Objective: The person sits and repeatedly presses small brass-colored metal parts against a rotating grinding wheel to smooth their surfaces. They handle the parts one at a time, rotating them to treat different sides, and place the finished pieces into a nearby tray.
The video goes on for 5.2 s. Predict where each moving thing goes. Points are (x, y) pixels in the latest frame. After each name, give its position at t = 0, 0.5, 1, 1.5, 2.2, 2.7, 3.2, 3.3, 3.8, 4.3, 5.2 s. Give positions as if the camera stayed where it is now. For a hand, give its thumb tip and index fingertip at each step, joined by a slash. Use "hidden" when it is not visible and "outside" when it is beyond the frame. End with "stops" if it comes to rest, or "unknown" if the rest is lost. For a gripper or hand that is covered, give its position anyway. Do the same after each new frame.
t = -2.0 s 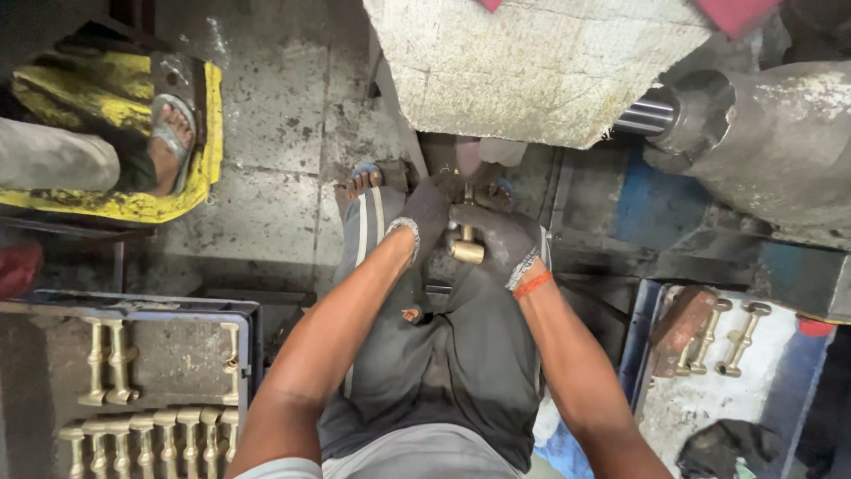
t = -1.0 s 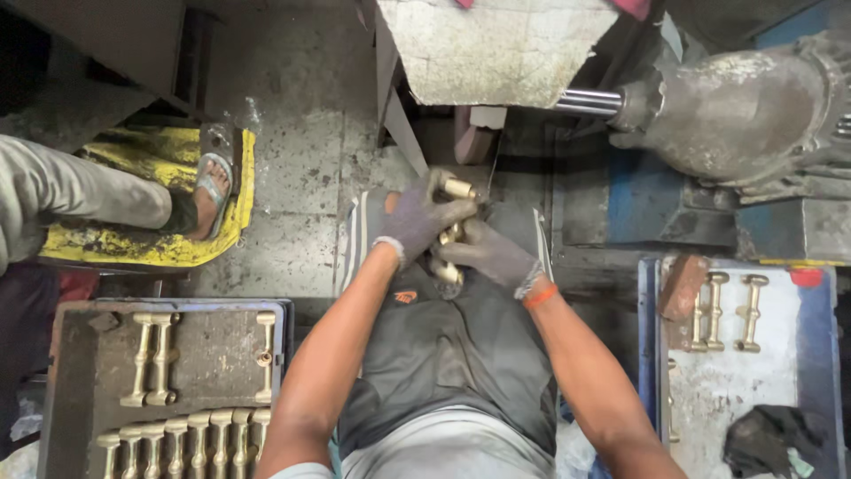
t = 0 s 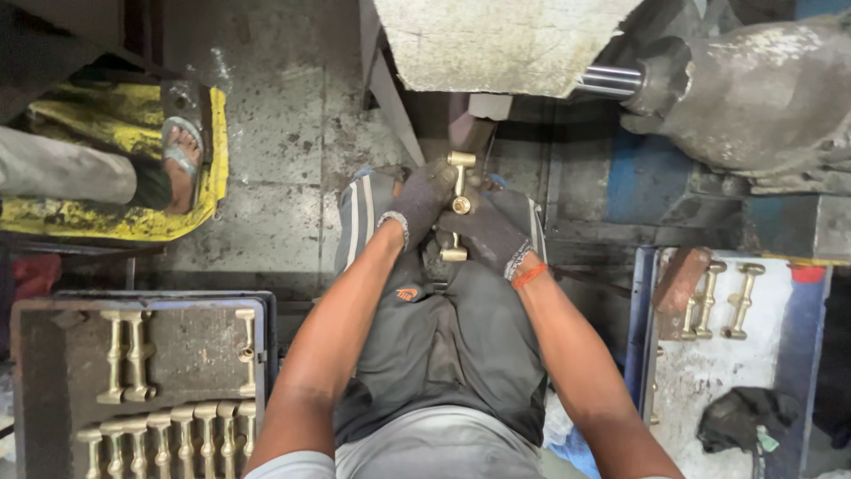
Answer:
brass double-T fitting: (460, 205) (456, 194) (453, 182) (454, 195) (483, 265) (454, 211) (452, 209) (452, 212) (458, 204) (445, 190) (475, 243)
left hand: (456, 170)/(467, 176) (448, 162)/(462, 169) (444, 161)/(456, 171) (450, 151)/(466, 151) (459, 238)/(445, 194) (445, 182)/(456, 168) (449, 176)/(458, 174) (449, 177)/(461, 173) (451, 173)/(459, 186) (436, 171)/(446, 176) (461, 199)/(476, 184)
right hand: (440, 220)/(436, 203) (442, 202)/(442, 200) (440, 189)/(440, 187) (436, 206)/(433, 194) (454, 262)/(449, 245) (434, 223)/(433, 205) (436, 224)/(432, 203) (433, 224)/(432, 210) (440, 210)/(439, 205) (431, 193)/(430, 191) (469, 267)/(447, 256)

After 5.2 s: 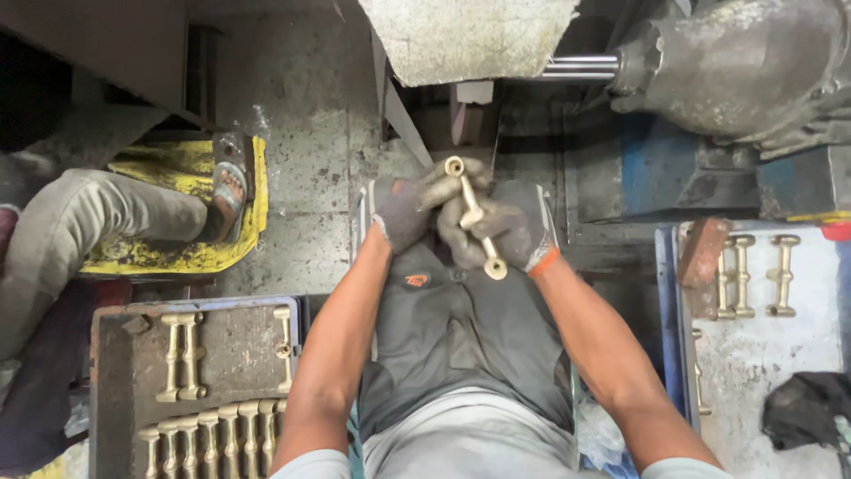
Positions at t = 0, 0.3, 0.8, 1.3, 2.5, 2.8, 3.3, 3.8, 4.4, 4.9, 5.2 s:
brass double-T fitting: (475, 217) (468, 210) (462, 206) (459, 205) (459, 197) (461, 192) (518, 307) (550, 327) (547, 335) (539, 338) (540, 324)
left hand: (458, 179)/(473, 169) (473, 186)/(459, 167) (455, 171)/(467, 165) (449, 174)/(465, 170) (449, 170)/(463, 173) (459, 173)/(459, 162) (553, 343)/(566, 267) (568, 361)/(591, 278) (572, 373)/(591, 283) (576, 371)/(596, 282) (571, 357)/(587, 270)
right hand: (467, 233)/(451, 231) (447, 225)/(456, 209) (443, 212)/(444, 195) (439, 222)/(438, 208) (441, 208)/(441, 208) (453, 210)/(455, 187) (485, 290)/(502, 255) (491, 333)/(487, 282) (505, 327)/(503, 276) (551, 277)/(519, 257) (545, 283)/(516, 250)

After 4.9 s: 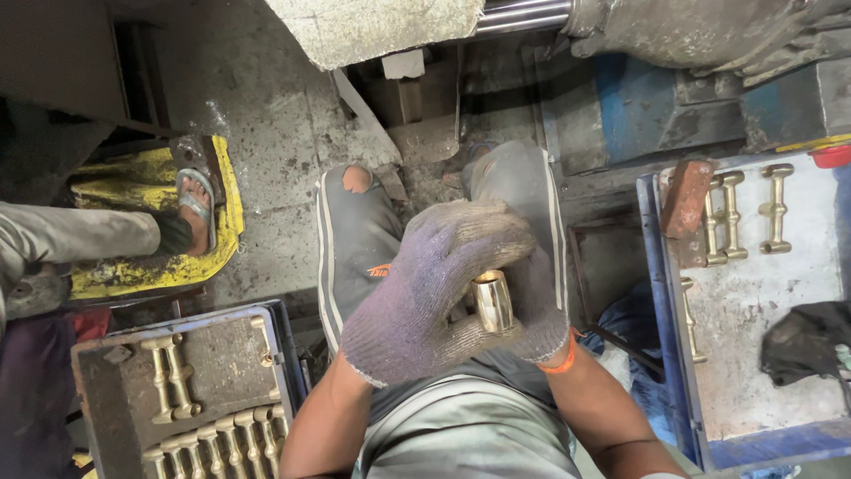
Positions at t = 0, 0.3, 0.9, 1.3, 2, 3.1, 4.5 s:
brass double-T fitting: (491, 302) (484, 289) (426, 170) (425, 184) (423, 172) (550, 250) (681, 309)
left hand: (515, 336)/(520, 239) (510, 321)/(512, 226) (415, 144)/(413, 131) (412, 154)/(412, 152) (409, 147)/(415, 162) (460, 234)/(470, 211) (420, 221)/(434, 221)
right hand: (511, 234)/(476, 217) (495, 244)/(466, 212) (416, 191)/(417, 182) (414, 209)/(401, 178) (409, 180)/(409, 176) (530, 263)/(543, 230) (676, 301)/(687, 299)

